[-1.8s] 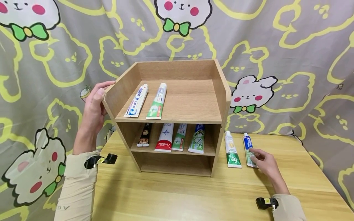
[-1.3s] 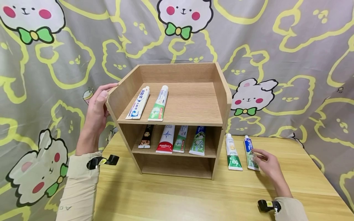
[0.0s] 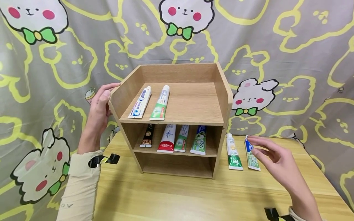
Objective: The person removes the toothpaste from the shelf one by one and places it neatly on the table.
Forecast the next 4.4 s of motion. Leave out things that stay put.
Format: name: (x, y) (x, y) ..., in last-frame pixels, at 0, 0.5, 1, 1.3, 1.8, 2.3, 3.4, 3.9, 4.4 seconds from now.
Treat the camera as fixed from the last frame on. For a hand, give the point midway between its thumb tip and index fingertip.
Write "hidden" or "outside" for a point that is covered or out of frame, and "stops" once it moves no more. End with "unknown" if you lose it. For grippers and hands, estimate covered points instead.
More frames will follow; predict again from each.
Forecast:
white and green toothpaste tube: (161, 103) (161, 103) (161, 103) (161, 103) (161, 103) (161, 103) (166, 101) (171, 102) (178, 98)
right hand: (252, 146) (231, 153) (202, 148) (190, 133) (172, 114) (158, 104) (161, 104) (171, 103) (175, 105)

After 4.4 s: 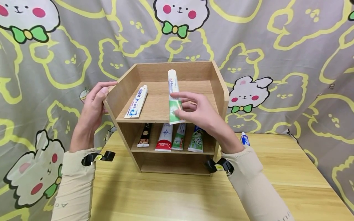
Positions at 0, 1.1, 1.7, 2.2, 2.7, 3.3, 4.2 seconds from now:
white and green toothpaste tube: (175, 97) (187, 105) (202, 110) (215, 113) (229, 116) (255, 121) (272, 122)
right hand: (173, 104) (188, 117) (204, 126) (218, 131) (235, 134) (261, 139) (277, 135)

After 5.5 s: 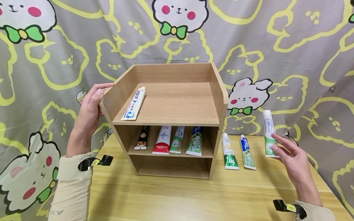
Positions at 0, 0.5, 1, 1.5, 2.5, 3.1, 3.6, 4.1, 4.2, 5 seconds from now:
white and green toothpaste tube: (270, 134) (270, 137) (268, 140) (266, 144) (264, 151) (262, 152) (264, 153) (264, 154) (264, 154) (268, 154)
right hand: (274, 142) (273, 145) (272, 147) (270, 150) (265, 157) (267, 159) (268, 160) (270, 160) (271, 160) (270, 149)

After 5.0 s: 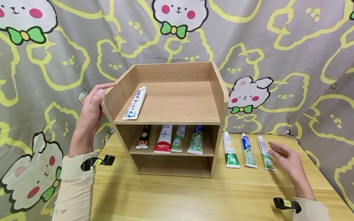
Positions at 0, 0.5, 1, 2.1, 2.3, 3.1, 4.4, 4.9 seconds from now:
right hand: (271, 148) (271, 142) (268, 139) (246, 149) (241, 150) (202, 144) (145, 108) (134, 103)

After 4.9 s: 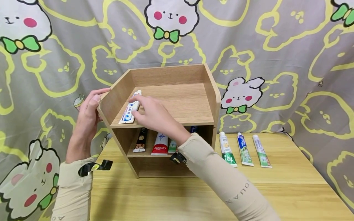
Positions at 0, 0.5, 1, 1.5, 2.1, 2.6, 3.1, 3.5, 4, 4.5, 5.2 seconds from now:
white toothpaste tube with blue lettering: (131, 107) (130, 107) (131, 106) (137, 103) (142, 105) (146, 103) (150, 101) (154, 102) (161, 107) (168, 112) (179, 121)
right hand: (129, 106) (124, 106) (125, 108) (132, 102) (140, 101) (146, 104) (149, 105) (154, 110) (161, 118) (169, 125) (181, 136)

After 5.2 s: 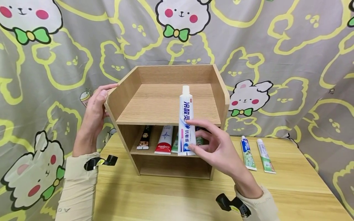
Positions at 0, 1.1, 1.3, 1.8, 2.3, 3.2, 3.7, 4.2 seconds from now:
white toothpaste tube with blue lettering: (186, 122) (213, 135) (218, 136) (234, 134) (252, 128) (277, 125) (283, 127) (285, 132)
right hand: (189, 136) (218, 151) (222, 152) (239, 149) (257, 142) (283, 136) (289, 137) (291, 140)

